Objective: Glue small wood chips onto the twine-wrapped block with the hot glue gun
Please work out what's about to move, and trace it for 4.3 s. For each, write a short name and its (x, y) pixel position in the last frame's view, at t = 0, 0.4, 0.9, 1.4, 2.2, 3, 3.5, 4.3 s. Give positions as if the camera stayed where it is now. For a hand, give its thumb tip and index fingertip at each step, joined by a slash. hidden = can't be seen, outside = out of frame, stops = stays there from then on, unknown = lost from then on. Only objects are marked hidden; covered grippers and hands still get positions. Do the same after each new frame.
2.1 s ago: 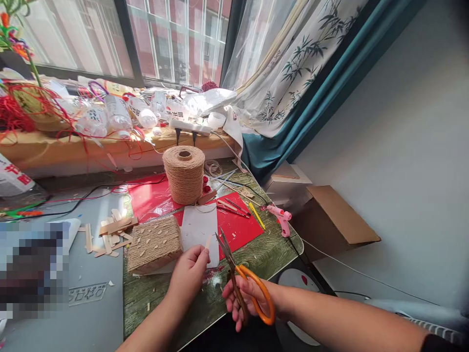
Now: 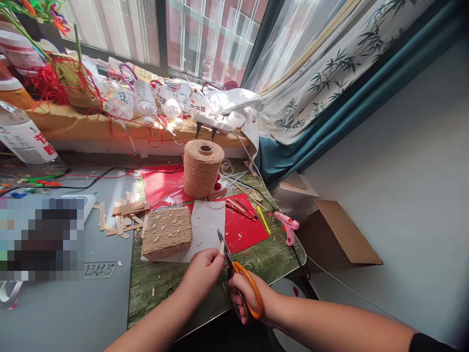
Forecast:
orange-handled scissors: (235, 270) (250, 267) (260, 264) (258, 267) (252, 275) (246, 273) (246, 268) (267, 246)
wooden craft stick: (222, 249) (221, 245) (231, 247) (230, 248) (222, 244) (218, 246) (216, 247) (234, 254)
left hand: (224, 256)/(219, 269) (224, 248)/(222, 263) (232, 252)/(223, 267) (229, 251)/(220, 267) (219, 237)/(217, 249) (214, 239)/(211, 251) (212, 238)/(209, 250) (230, 258)/(231, 268)
right hand: (228, 281)/(233, 291) (247, 268)/(242, 287) (252, 268)/(253, 291) (251, 271)/(257, 293) (239, 282)/(254, 299) (245, 294)/(253, 299) (245, 288)/(256, 293) (266, 253)/(270, 253)

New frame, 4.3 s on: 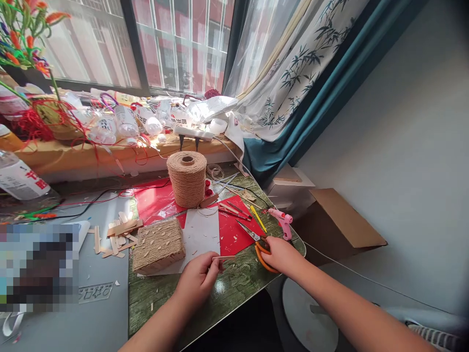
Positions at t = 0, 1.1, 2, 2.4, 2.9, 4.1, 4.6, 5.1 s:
light pink hot glue gun: (282, 219) (282, 219) (282, 219) (282, 219) (282, 219) (284, 219) (263, 245) (238, 274)
wooden craft stick: (224, 258) (91, 282) (98, 279) stops
small wood chip: hidden hidden hidden (217, 285) (217, 280) (205, 280) (207, 275) (205, 272)
left hand: (220, 263)/(223, 272) (98, 299)/(100, 284) (153, 263)/(134, 229) (184, 298)/(193, 292) (207, 291)/(208, 290) (203, 285)/(200, 287) (203, 280)/(204, 278) (201, 275)/(203, 273)
right hand: (262, 252)/(266, 251) (214, 221)/(214, 222) (219, 226)/(217, 228) (218, 291)/(222, 281) (230, 273)/(231, 269) (283, 227)/(281, 224) (256, 252)/(252, 252) (233, 286)/(242, 285)

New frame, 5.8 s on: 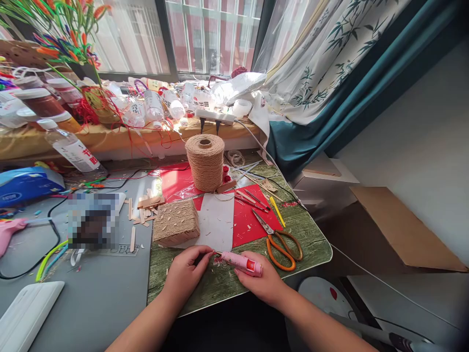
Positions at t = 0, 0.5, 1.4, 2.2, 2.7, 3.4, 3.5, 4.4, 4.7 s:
light pink hot glue gun: (243, 263) (241, 263) (242, 264) (241, 263) (241, 264) (242, 264) (242, 264) (261, 256) (273, 246)
right hand: (236, 272)/(247, 274) (235, 271)/(246, 274) (233, 270)/(242, 275) (233, 270)/(243, 276) (233, 270)/(239, 274) (233, 272)/(242, 274) (234, 271)/(242, 274) (248, 263)/(245, 257) (262, 246)/(258, 251)

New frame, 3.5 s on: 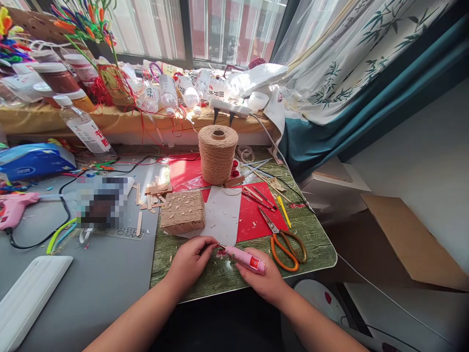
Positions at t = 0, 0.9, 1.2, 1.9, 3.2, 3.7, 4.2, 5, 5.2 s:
light pink hot glue gun: (246, 259) (267, 254) (280, 245) (273, 247) (274, 246) (280, 245) (287, 250) (284, 243) (280, 242)
left hand: (214, 246)/(218, 245) (213, 243)/(215, 242) (213, 244)/(214, 243) (171, 212)/(181, 208) (170, 209)/(180, 203) (184, 221)/(195, 212) (228, 233)/(235, 229) (234, 225)/(234, 228) (232, 236)/(231, 238)
right hand: (238, 265)/(245, 269) (253, 259)/(250, 253) (269, 244)/(264, 248) (263, 251)/(258, 254) (262, 250)/(258, 255) (276, 249)/(268, 251) (297, 248)/(286, 260) (283, 256)/(278, 253) (276, 257)/(272, 249)

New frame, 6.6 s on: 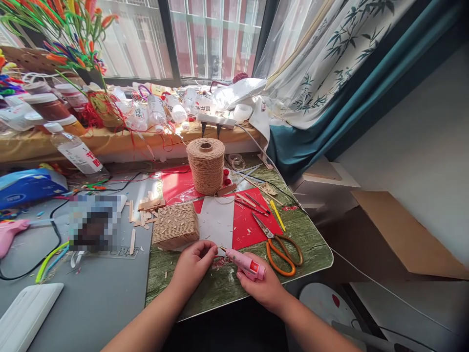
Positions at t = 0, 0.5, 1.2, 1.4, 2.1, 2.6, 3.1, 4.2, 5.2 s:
light pink hot glue gun: (246, 263) (246, 264) (246, 264) (244, 263) (245, 263) (246, 263) (265, 257) (270, 249) (270, 249)
small wood chip: (218, 247) (219, 248) (219, 248) (218, 248) (218, 247) (219, 248) (217, 247) (207, 254) hidden
left hand: (217, 248)/(218, 252) (217, 248)/(218, 252) (217, 248)/(218, 252) (217, 248)/(218, 251) (217, 248)/(218, 251) (217, 248)/(218, 251) (216, 247)/(216, 250) (203, 254)/(204, 255) (181, 237)/(184, 235)
right hand: (237, 273)/(234, 263) (235, 273)/(232, 261) (234, 274)/(232, 263) (234, 273)/(232, 263) (234, 273)/(231, 261) (236, 272)/(232, 259) (250, 265)/(248, 263) (267, 257)/(264, 261) (266, 256)/(263, 260)

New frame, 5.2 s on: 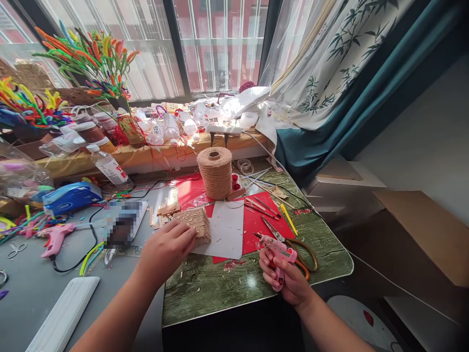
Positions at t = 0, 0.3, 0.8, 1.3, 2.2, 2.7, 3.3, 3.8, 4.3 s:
light pink hot glue gun: (278, 251) (278, 251) (278, 250) (278, 250) (278, 250) (281, 250) (292, 254) (290, 253) (286, 249)
left hand: (193, 238)/(196, 236) (191, 241)/(196, 240) (186, 239)/(195, 230) (184, 242)/(202, 232) (200, 243)/(198, 212) (198, 240)/(200, 212) (208, 258)/(215, 255) (235, 240)/(240, 230) (241, 238)/(244, 239)
right hand: (274, 259)/(272, 262) (274, 258)/(272, 261) (273, 258)/(270, 261) (273, 258)/(271, 261) (272, 258)/(270, 260) (276, 257)/(273, 260) (289, 259)/(283, 264) (288, 259)/(283, 263) (285, 259)/(281, 264)

